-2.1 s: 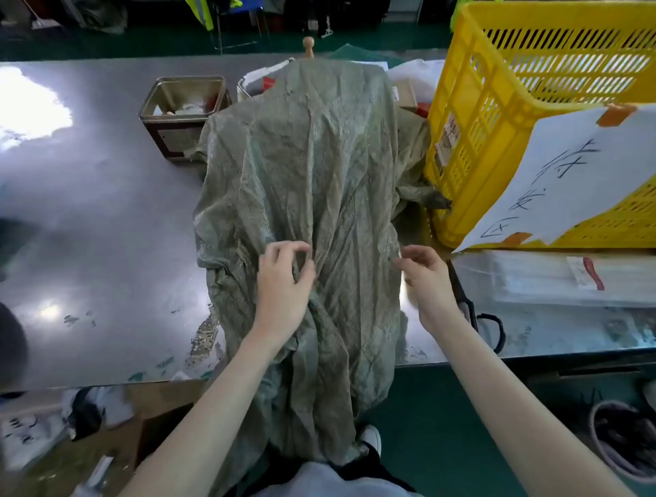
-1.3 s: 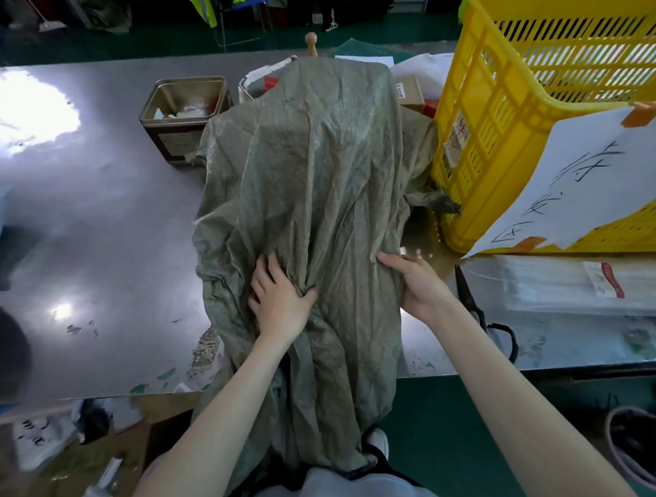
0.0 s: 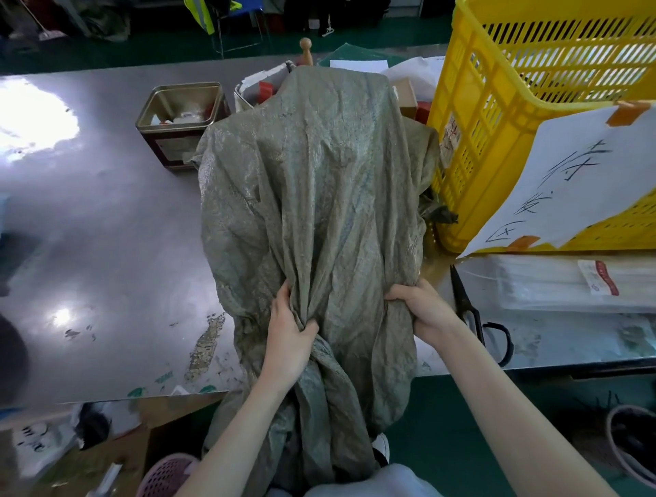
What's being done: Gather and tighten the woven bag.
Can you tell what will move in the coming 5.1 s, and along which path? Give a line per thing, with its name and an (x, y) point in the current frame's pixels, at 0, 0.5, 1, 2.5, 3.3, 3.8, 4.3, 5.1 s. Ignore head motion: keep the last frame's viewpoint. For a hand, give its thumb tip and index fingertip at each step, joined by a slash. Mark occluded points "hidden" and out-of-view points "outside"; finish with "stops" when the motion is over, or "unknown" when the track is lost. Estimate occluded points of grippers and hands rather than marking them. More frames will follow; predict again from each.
gray-green woven bag: (323, 251) (323, 254) (317, 258) (327, 254) (331, 254) (333, 243) (329, 228) (330, 226)
left hand: (316, 316)/(290, 275) (334, 323)/(302, 278) (305, 310)/(248, 278) (343, 307)/(329, 313) (358, 293)/(343, 307) (377, 293)/(377, 279) (353, 257)/(360, 265) (374, 268)/(371, 266)
right hand: (382, 297)/(376, 281) (358, 293)/(366, 293) (371, 306)/(363, 294) (350, 304)/(344, 293) (384, 332)/(384, 319) (359, 360)/(350, 328) (329, 358)/(346, 326) (361, 354)/(367, 344)

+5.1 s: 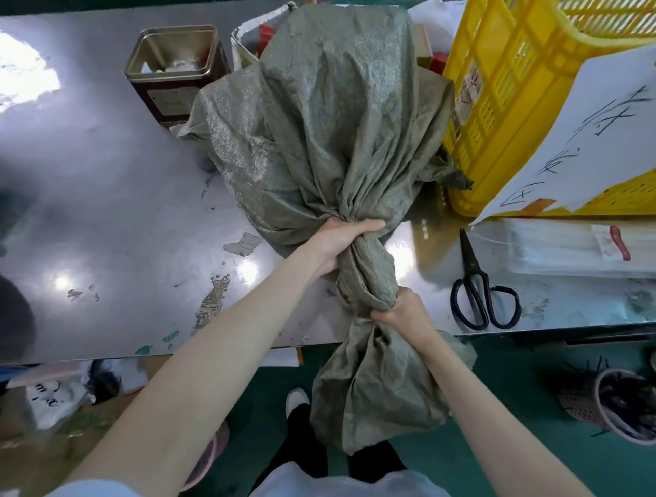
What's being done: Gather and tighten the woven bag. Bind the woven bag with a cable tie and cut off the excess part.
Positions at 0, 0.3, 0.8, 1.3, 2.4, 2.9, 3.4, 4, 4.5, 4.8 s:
gray-green woven bag: (338, 184) (336, 184) (339, 186) (339, 187) (348, 194) (345, 192) (330, 189) (337, 188) (341, 189) (343, 194)
white cable tie: hidden hidden hidden hidden hidden (518, 227) (437, 247) (391, 203) (369, 229) (371, 226)
left hand: (384, 228)/(381, 226) (376, 238)/(376, 234) (380, 244)/(376, 245) (373, 244)/(367, 235) (376, 237)/(356, 229) (377, 243)/(365, 234) (369, 246)/(363, 240) (371, 244)/(365, 242) (354, 215)/(341, 232) (359, 213)/(356, 228)
right hand: (368, 315)/(375, 306) (378, 315)/(391, 293) (354, 331)/(388, 312) (362, 348)/(385, 301) (490, 231)/(486, 233) (441, 217)/(443, 220) (455, 148)/(461, 156) (490, 113)/(491, 128) (468, 193)/(474, 208) (379, 259)/(377, 262)

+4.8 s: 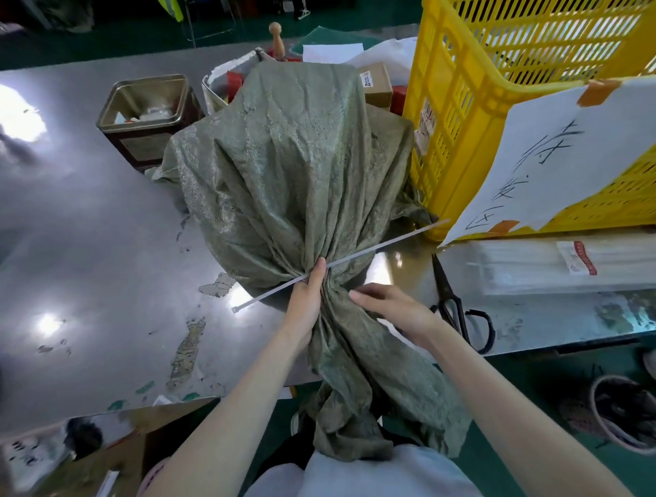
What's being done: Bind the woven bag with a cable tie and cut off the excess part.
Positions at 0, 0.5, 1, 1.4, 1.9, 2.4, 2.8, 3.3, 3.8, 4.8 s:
white cable tie: (340, 261) (349, 260) (349, 259) (350, 259) (301, 291) (223, 326) (222, 322) (304, 300) (343, 300) (386, 269)
left hand: (325, 251)/(328, 262) (331, 257)/(345, 267) (340, 250)/(343, 261) (335, 255)/(335, 259) (278, 295)/(296, 298) (209, 326)/(222, 329) (198, 323)/(212, 328) (290, 299)/(301, 307) (311, 295)/(319, 309) (321, 280)/(323, 281)
right hand: (348, 295)/(349, 295) (334, 330)/(324, 316) (328, 313)/(325, 310) (340, 324)/(324, 308) (337, 322)/(332, 304) (335, 321)/(334, 300) (332, 320)/(335, 300) (330, 310)/(341, 292) (390, 281)/(374, 279) (390, 260)/(393, 265)

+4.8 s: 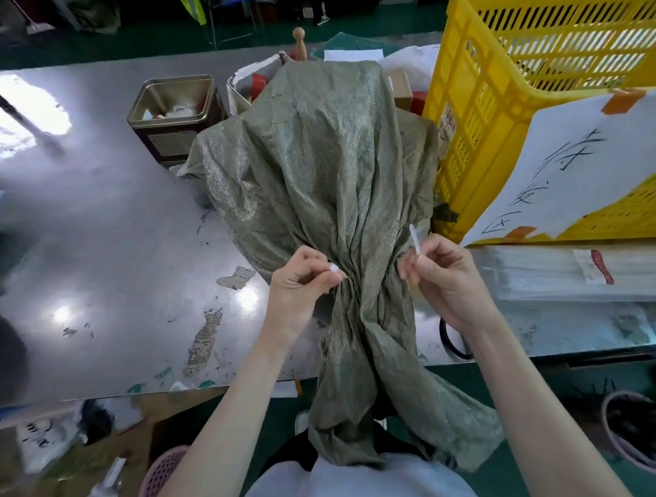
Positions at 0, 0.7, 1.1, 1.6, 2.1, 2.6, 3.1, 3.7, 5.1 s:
white cable tie: (408, 264) (365, 268) (363, 273) (364, 275) (363, 277) (362, 279) (364, 281) (363, 273) (407, 265)
left hand: (344, 272)/(345, 274) (348, 268)/(349, 272) (345, 274)/(348, 279) (354, 278)/(352, 279) (353, 279)/(352, 281) (351, 283)/(350, 285) (355, 283)/(353, 289) (349, 276)/(354, 272) (411, 265)/(386, 267)
right hand: (413, 255)/(415, 261) (383, 272)/(382, 281) (378, 276)/(377, 285) (379, 277)/(378, 285) (378, 279)/(377, 287) (376, 280)/(377, 289) (377, 282)/(376, 290) (379, 281)/(381, 271) (422, 242)/(429, 269)

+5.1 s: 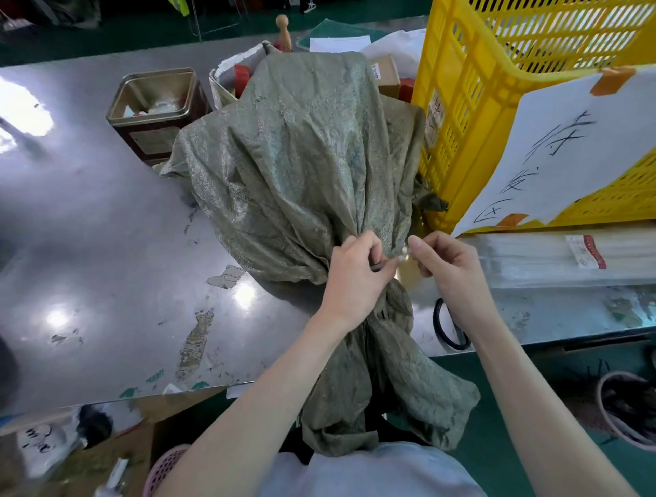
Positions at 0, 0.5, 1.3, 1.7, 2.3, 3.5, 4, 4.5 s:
gray-green woven bag: (328, 223) (328, 222) (319, 222) (322, 220) (321, 223) (309, 221) (319, 224) (318, 223)
white cable tie: (395, 259) (396, 255) (364, 258) (372, 259) (367, 264) (367, 252) (392, 251) (375, 258)
left hand: (399, 258)/(373, 262) (387, 260)/(364, 263) (339, 271)/(310, 274) (352, 271)/(332, 275) (360, 269)/(338, 271) (320, 271)/(315, 270) (356, 272)/(357, 264) (337, 270)/(339, 268)
right hand: (409, 235)/(418, 263) (414, 234)/(417, 264) (420, 215)/(430, 236) (433, 223)/(405, 257) (366, 269)/(381, 286) (403, 233)/(406, 259) (380, 249)/(388, 279) (387, 243)/(388, 273)

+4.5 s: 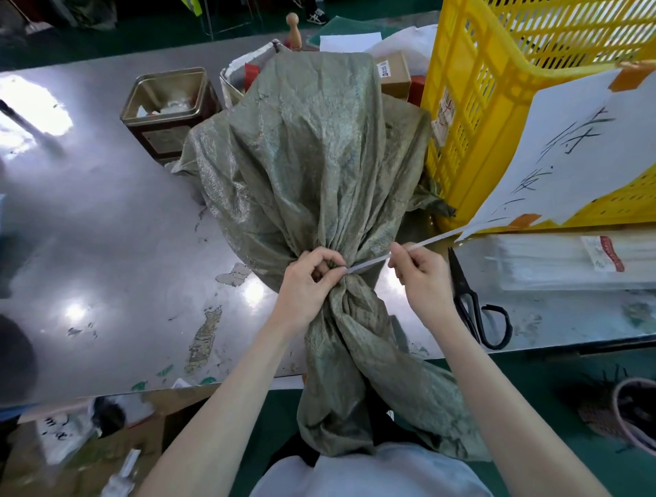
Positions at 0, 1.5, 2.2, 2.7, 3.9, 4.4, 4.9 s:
black scissors: (466, 296) (446, 310) (428, 310) (388, 294) (380, 290) stops
left hand: (344, 269)/(345, 268) (360, 297)/(346, 274) (342, 298)/(334, 275) (337, 296)/(319, 278) (333, 297)/(325, 286) (333, 297)/(320, 283) (332, 297)/(317, 285)
right hand: (394, 243)/(395, 274) (446, 322)/(452, 309) (396, 335)/(428, 309) (393, 311)/(395, 293) (387, 302)/(380, 284) (382, 299)/(386, 285) (388, 295)/(388, 284)

